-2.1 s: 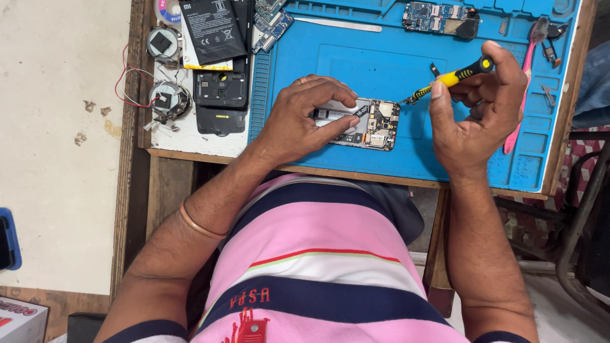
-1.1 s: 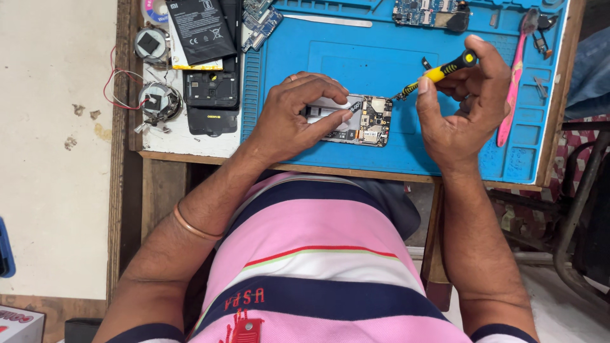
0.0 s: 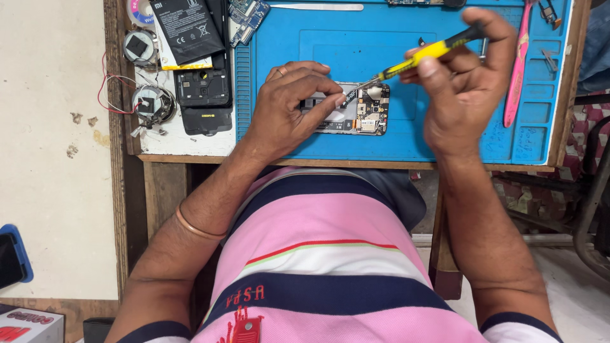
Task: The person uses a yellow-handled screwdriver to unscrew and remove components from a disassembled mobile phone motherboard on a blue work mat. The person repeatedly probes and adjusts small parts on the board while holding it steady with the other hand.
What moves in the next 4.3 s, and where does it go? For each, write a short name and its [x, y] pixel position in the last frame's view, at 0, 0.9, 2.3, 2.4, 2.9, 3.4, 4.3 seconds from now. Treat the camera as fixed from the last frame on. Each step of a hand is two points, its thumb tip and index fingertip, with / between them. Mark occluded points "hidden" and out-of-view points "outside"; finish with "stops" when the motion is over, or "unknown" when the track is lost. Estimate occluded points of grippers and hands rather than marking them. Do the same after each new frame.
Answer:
yellow and black screwdriver: [426, 54] [446, 116] [434, 125] [432, 125] [431, 124] [423, 125] [411, 125]
left hand: [343, 102]/[337, 96] [358, 75]/[353, 69] [344, 101]/[336, 84] [340, 107]/[333, 89] [338, 138]/[331, 100] [339, 135]/[331, 99] [338, 128]/[329, 99]
right hand: [426, 62]/[468, 24] [438, 120]/[485, 102] [420, 136]/[477, 111] [419, 136]/[476, 110] [417, 133]/[473, 108] [411, 132]/[458, 110] [388, 130]/[431, 103]

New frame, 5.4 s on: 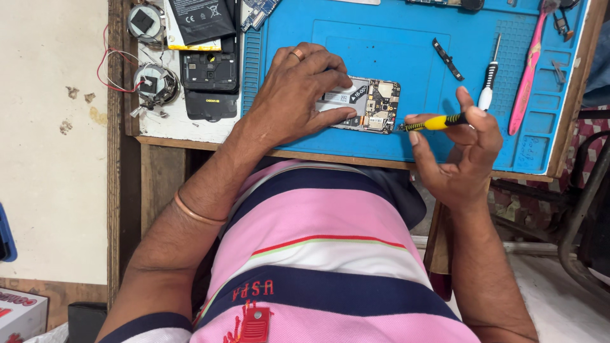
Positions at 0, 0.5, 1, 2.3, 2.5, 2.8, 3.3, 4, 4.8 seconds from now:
yellow and black screwdriver: [435, 123] [436, 125] [439, 118] [438, 126] [438, 121] [440, 121] [447, 118] stops
right hand: [408, 131]/[474, 103] [404, 136]/[468, 115] [412, 130]/[479, 99] [408, 133]/[479, 110] [413, 132]/[479, 106] [415, 130]/[485, 105] [420, 131]/[495, 107] [418, 127]/[485, 103] [422, 125]/[491, 107]

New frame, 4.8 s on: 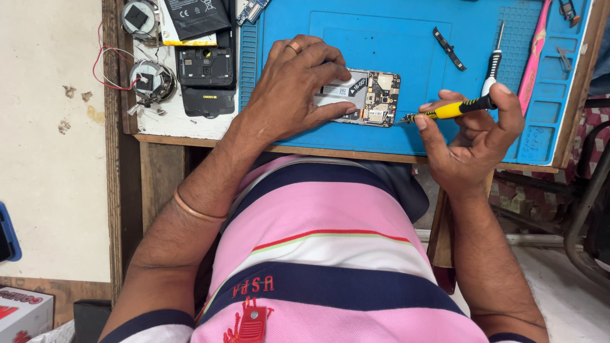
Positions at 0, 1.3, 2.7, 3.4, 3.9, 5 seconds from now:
yellow and black screwdriver: [447, 111] [437, 111] [434, 115] [431, 114] [429, 117] [427, 121]
left hand: [351, 114]/[344, 81] [353, 110]/[346, 80] [350, 111]/[344, 81] [349, 111]/[342, 81] [349, 114]/[342, 81] [352, 140]/[350, 71]
right hand: [424, 116]/[494, 95] [416, 117]/[470, 87] [420, 124]/[467, 95] [405, 119]/[467, 91] [400, 120]/[460, 101] [403, 122]/[454, 105]

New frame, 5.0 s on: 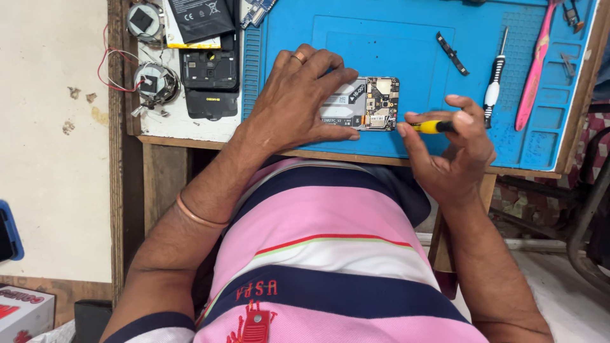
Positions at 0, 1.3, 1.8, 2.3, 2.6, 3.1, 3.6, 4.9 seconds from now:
yellow and black screwdriver: [428, 127] [429, 127] [434, 120] [436, 121] [434, 114] [458, 90] [421, 99] [421, 99]
disassembled phone with exposed motherboard: [346, 103] [349, 104] [345, 108] [347, 105] [347, 101] [345, 86] [372, 85] [353, 100]
left hand: [354, 145]/[352, 76] [355, 148]/[353, 77] [352, 147]/[352, 82] [356, 145]/[355, 79] [357, 142]/[355, 69] [359, 122]/[346, 48] [387, 129]/[367, 37] [346, 88]/[355, 46]
right hand: [405, 127]/[455, 112] [404, 134]/[456, 121] [409, 134]/[464, 106] [409, 130]/[468, 105] [403, 117]/[471, 95] [432, 100]/[487, 51] [437, 100]/[439, 79] [462, 65]/[466, 60]

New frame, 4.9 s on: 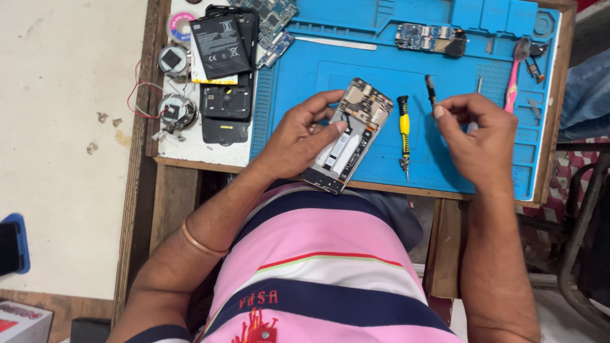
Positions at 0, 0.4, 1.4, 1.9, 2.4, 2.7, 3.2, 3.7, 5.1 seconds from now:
disassembled phone with exposed motherboard: [348, 135] [349, 146] [345, 149] [346, 149] [344, 148] [344, 149] [345, 148] [346, 150] [351, 158]
thin black plastic strip: [432, 94] [388, 113] [387, 118] [388, 115] [381, 118] [376, 119] [379, 121] stops
left hand: [343, 125]/[350, 92] [346, 138]/[358, 101] [344, 138]/[358, 105] [343, 139]/[358, 103] [343, 138]/[356, 101] [343, 139]/[357, 102] [342, 137]/[355, 101] [345, 140]/[358, 105] [356, 135]/[362, 108]
right hand: [439, 110]/[442, 106] [404, 120]/[402, 109] [396, 133]/[398, 119] [402, 124]/[404, 125] [390, 133]/[390, 127] [392, 131]/[396, 127] [390, 129]/[396, 121] [390, 125]/[395, 116] [399, 129]/[402, 120]

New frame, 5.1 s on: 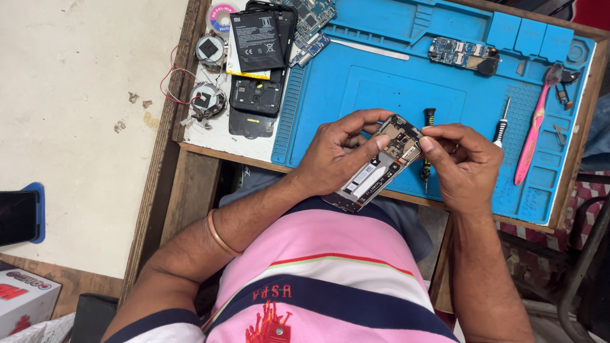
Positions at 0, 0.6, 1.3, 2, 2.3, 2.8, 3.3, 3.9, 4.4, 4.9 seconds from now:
yellow and black screwdriver: [428, 154] [428, 154] [428, 154] [428, 154] [428, 154] [428, 154] [428, 154] [428, 154] [428, 154] [433, 139]
disassembled phone with exposed motherboard: [376, 164] [367, 165] [370, 161] [370, 164] [371, 163] [370, 162] [370, 162] [370, 163] [356, 152] [352, 154]
thin black plastic strip: [409, 129] [394, 133] [400, 127] [402, 129] [400, 128] [398, 126] [398, 121] [441, 105] [456, 107] [456, 107]
left hand: [385, 141]/[392, 115] [372, 119]/[372, 122] [368, 122]/[384, 120] [369, 129]/[386, 122] [371, 130]/[385, 119] [377, 131]/[386, 105] [378, 128]/[386, 103] [379, 130]/[385, 107] [375, 120]/[384, 100] [390, 128]/[395, 112]
right hand: [424, 140]/[428, 131] [422, 142]/[412, 134] [423, 139]/[418, 132] [427, 141]/[421, 133] [416, 146]/[420, 129] [417, 141]/[419, 129] [415, 134]/[420, 129] [467, 119]/[466, 118] [443, 133]/[452, 131] [432, 141]/[438, 128]

